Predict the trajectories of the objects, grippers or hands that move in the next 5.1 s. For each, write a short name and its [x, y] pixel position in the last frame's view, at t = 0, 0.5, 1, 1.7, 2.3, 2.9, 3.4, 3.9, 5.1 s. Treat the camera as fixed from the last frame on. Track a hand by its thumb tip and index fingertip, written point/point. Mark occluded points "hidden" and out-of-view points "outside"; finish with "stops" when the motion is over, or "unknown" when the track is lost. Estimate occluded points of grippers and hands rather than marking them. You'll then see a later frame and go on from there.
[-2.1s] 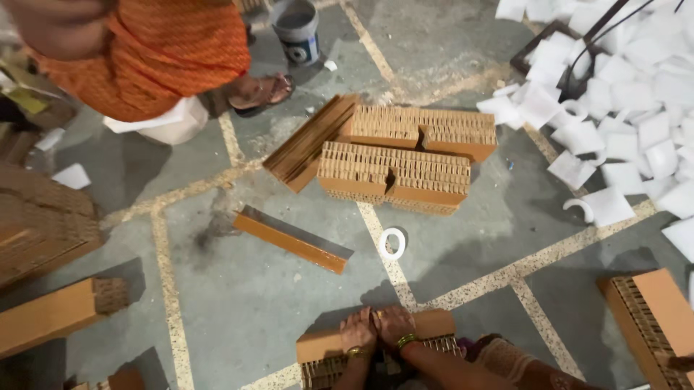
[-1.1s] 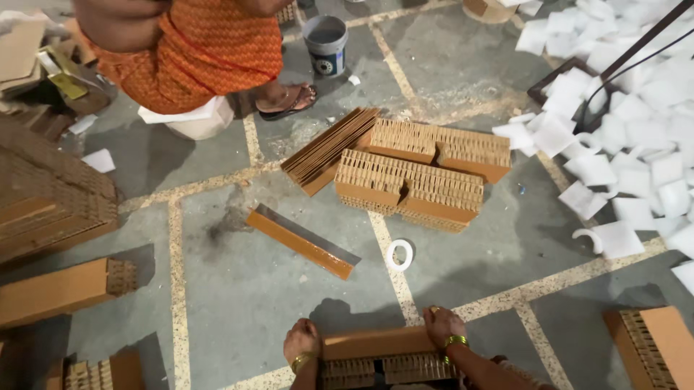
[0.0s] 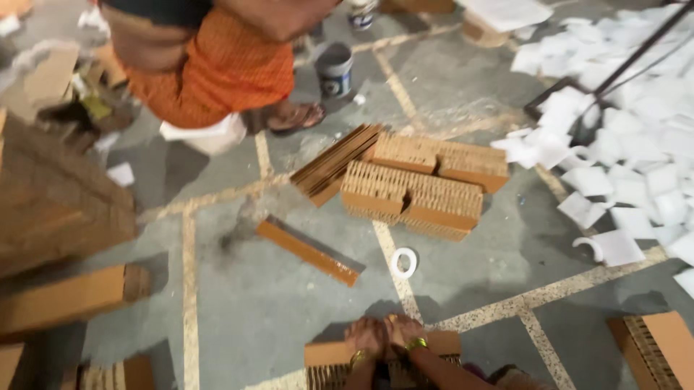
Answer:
honeycomb cardboard block with brown edge strip: [382, 362] [389, 356] [410, 339] [386, 353] [376, 360] [383, 365] [377, 335] [383, 359] [379, 342]
left hand: [374, 322]/[368, 322] [319, 320]/[320, 323] unknown
right hand: [385, 313]/[393, 317] [426, 310]/[431, 317] [413, 310]/[416, 310] [389, 322]/[387, 317] [425, 319]/[430, 323] [435, 315]/[438, 322] [461, 302]/[454, 311] [450, 309]/[457, 325] [439, 311]/[446, 298]

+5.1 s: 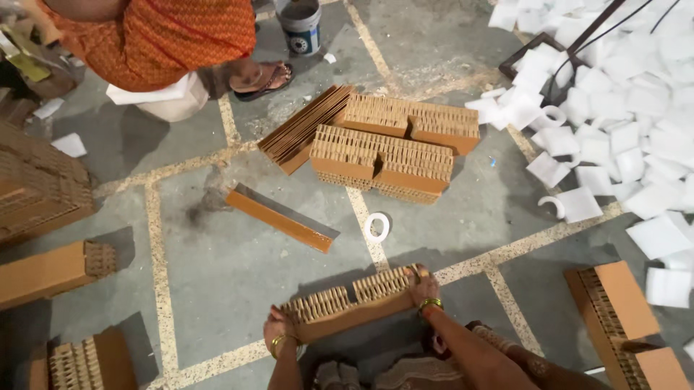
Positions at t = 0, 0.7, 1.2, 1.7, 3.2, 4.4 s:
left hand: [272, 302]/[278, 309] [337, 294]/[331, 285] [291, 308]/[278, 296] [289, 295]/[281, 286] [286, 293]/[274, 285] [350, 286]/[348, 272]
right hand: [411, 273]/[419, 261] [355, 293]/[356, 273] [399, 276]/[404, 259] [400, 271]/[404, 257] [404, 265]/[408, 247] [351, 294]/[342, 275]

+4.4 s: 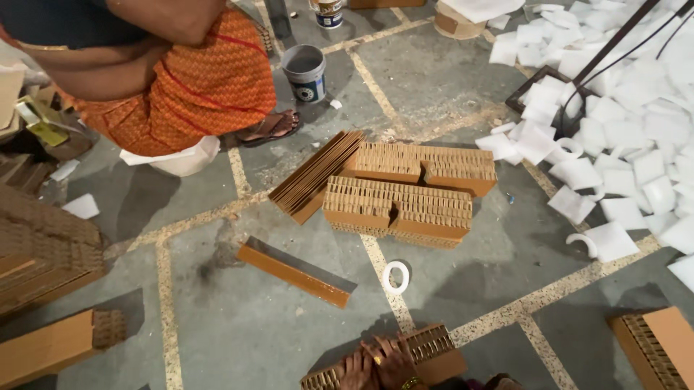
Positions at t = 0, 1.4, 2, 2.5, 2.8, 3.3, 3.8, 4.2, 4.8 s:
left hand: [371, 352]/[367, 336] [307, 371]/[299, 357] [373, 358]/[366, 344] [359, 370]/[348, 349] [309, 375]/[299, 357] [314, 371]/[304, 356] [372, 360]/[362, 345] [370, 362]/[360, 346] [307, 370]/[299, 361]
right hand: [373, 361]/[361, 339] [419, 335]/[417, 311] [372, 366]/[362, 345] [384, 359]/[381, 336] [422, 334]/[423, 312] [421, 333]/[419, 309] [370, 364]/[361, 342] [370, 364]/[360, 343] [422, 332]/[421, 310]

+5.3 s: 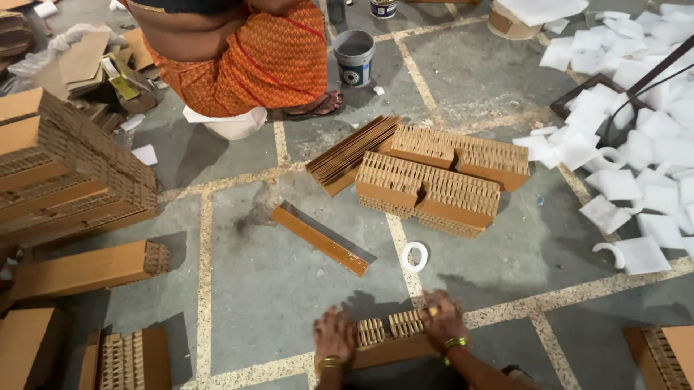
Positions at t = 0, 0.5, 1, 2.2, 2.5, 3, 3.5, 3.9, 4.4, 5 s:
left hand: [353, 326]/[346, 313] [389, 317]/[382, 300] [360, 325]/[349, 308] [391, 325]/[381, 305] [391, 328]/[381, 306] [329, 321]/[317, 310] [326, 321]/[318, 313] [302, 325]/[304, 341] [290, 328]/[313, 330] [305, 330]/[306, 336]
right hand: [421, 310]/[423, 288] [384, 320]/[380, 298] [408, 318]/[409, 302] [387, 326]/[382, 304] [388, 326]/[384, 306] [435, 305]/[438, 287] [434, 305]/[439, 286] [458, 303]/[466, 315] [473, 293]/[455, 307] [463, 307]/[465, 312]

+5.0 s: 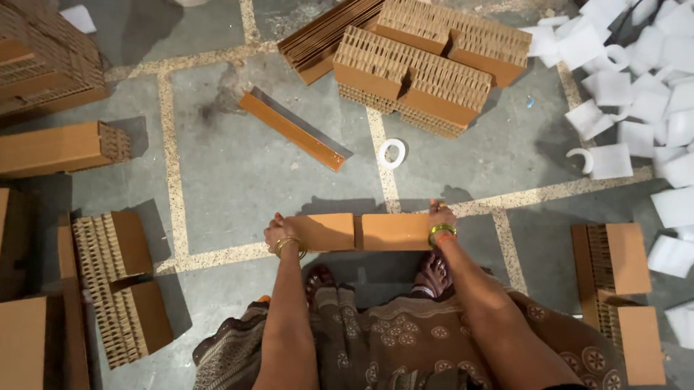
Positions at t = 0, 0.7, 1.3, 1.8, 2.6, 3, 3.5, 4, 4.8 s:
left hand: [277, 215]/[279, 221] [287, 209]/[287, 214] [279, 211]/[285, 210] [266, 223]/[284, 221] [288, 191]/[286, 196] [294, 197]/[292, 201] [359, 202]/[354, 206] [355, 199]/[349, 202] [294, 194]/[294, 206]
right hand: [432, 198]/[433, 203] [425, 198]/[428, 202] [437, 194]/[435, 201] [450, 198]/[436, 207] [413, 189]/[416, 188] [411, 199]/[414, 198] [362, 214]/[367, 207] [362, 210]/[370, 201] [404, 194]/[409, 202]

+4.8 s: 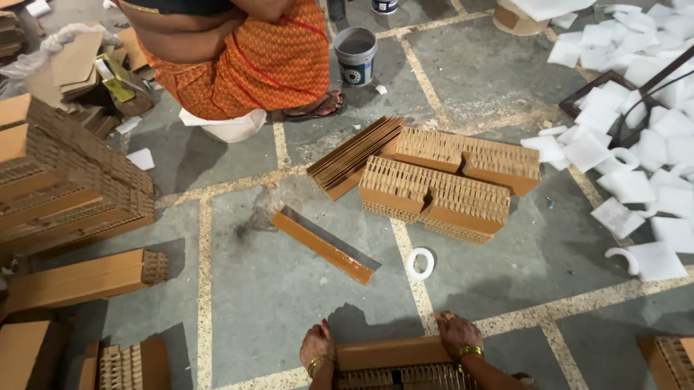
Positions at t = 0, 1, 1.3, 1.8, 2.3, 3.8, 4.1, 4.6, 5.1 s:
honeycomb cardboard block with brown edge strip: [395, 364] [397, 358] [396, 359] [397, 355] [404, 363] [399, 361] [400, 364] [411, 358] [408, 358]
left hand: [323, 320]/[323, 331] [395, 321]/[386, 323] [367, 323]/[362, 317] [332, 310]/[331, 319] [345, 324]/[343, 326] [328, 316]/[327, 326] [333, 320]/[328, 323] [394, 322]/[389, 321] [396, 325]/[390, 328]
right hand: [438, 316]/[444, 322] [390, 323]/[395, 323] [410, 327]/[416, 329] [435, 320]/[441, 328] [434, 318]/[440, 327] [446, 315]/[451, 324] [445, 317]/[451, 324] [398, 330]/[401, 327] [403, 322]/[413, 331]

